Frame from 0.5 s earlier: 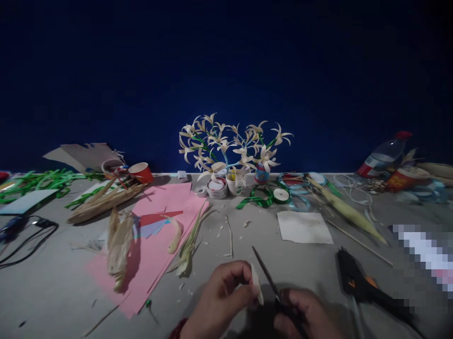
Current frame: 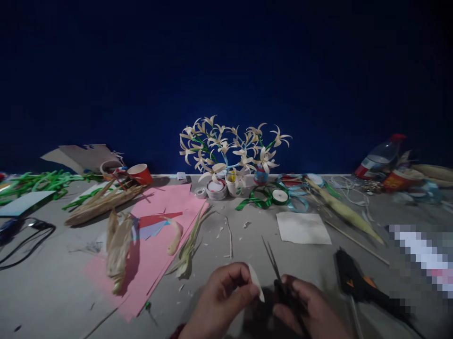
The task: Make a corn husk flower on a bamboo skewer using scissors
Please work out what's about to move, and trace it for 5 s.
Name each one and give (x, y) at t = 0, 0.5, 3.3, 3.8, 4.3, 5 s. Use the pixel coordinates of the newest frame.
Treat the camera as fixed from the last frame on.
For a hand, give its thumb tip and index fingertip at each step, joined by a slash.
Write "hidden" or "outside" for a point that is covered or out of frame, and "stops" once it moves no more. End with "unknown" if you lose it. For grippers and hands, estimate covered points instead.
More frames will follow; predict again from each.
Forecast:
black-handled scissors: (281, 285) (287, 278) hidden hidden (281, 291) hidden
small pale corn husk petal: (256, 282) (260, 291) (254, 270) (254, 270) (254, 272) (259, 294)
left hand: (264, 286)/(252, 297) (257, 286)/(259, 290) (255, 267)/(250, 281) (253, 269)/(250, 280) (253, 271)/(249, 285) (252, 282)/(249, 287)

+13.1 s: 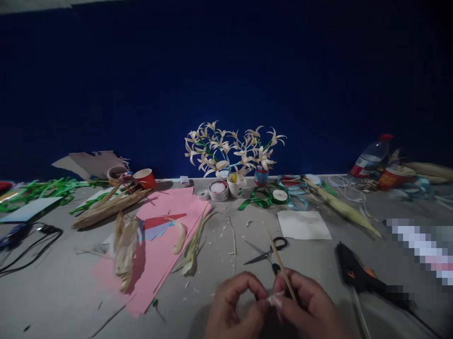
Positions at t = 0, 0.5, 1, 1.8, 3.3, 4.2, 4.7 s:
small pale corn husk petal: (274, 300) (268, 304) (266, 305) (270, 292) (274, 322) (275, 304) (271, 298)
bamboo skewer: (282, 269) (284, 265) (284, 266) (293, 262) (287, 266) (286, 266) (282, 279)
left hand: (264, 303)/(261, 304) (247, 287)/(246, 298) (259, 300)/(256, 310) (261, 295)/(261, 293) (252, 307)/(250, 313) (257, 302)/(267, 309) (262, 299)/(265, 302)
right hand: (268, 295)/(278, 300) (268, 295)/(279, 304) (266, 297)/(277, 306) (276, 282)/(284, 295) (280, 299)/(287, 311) (275, 291)/(275, 297) (277, 299)/(275, 309)

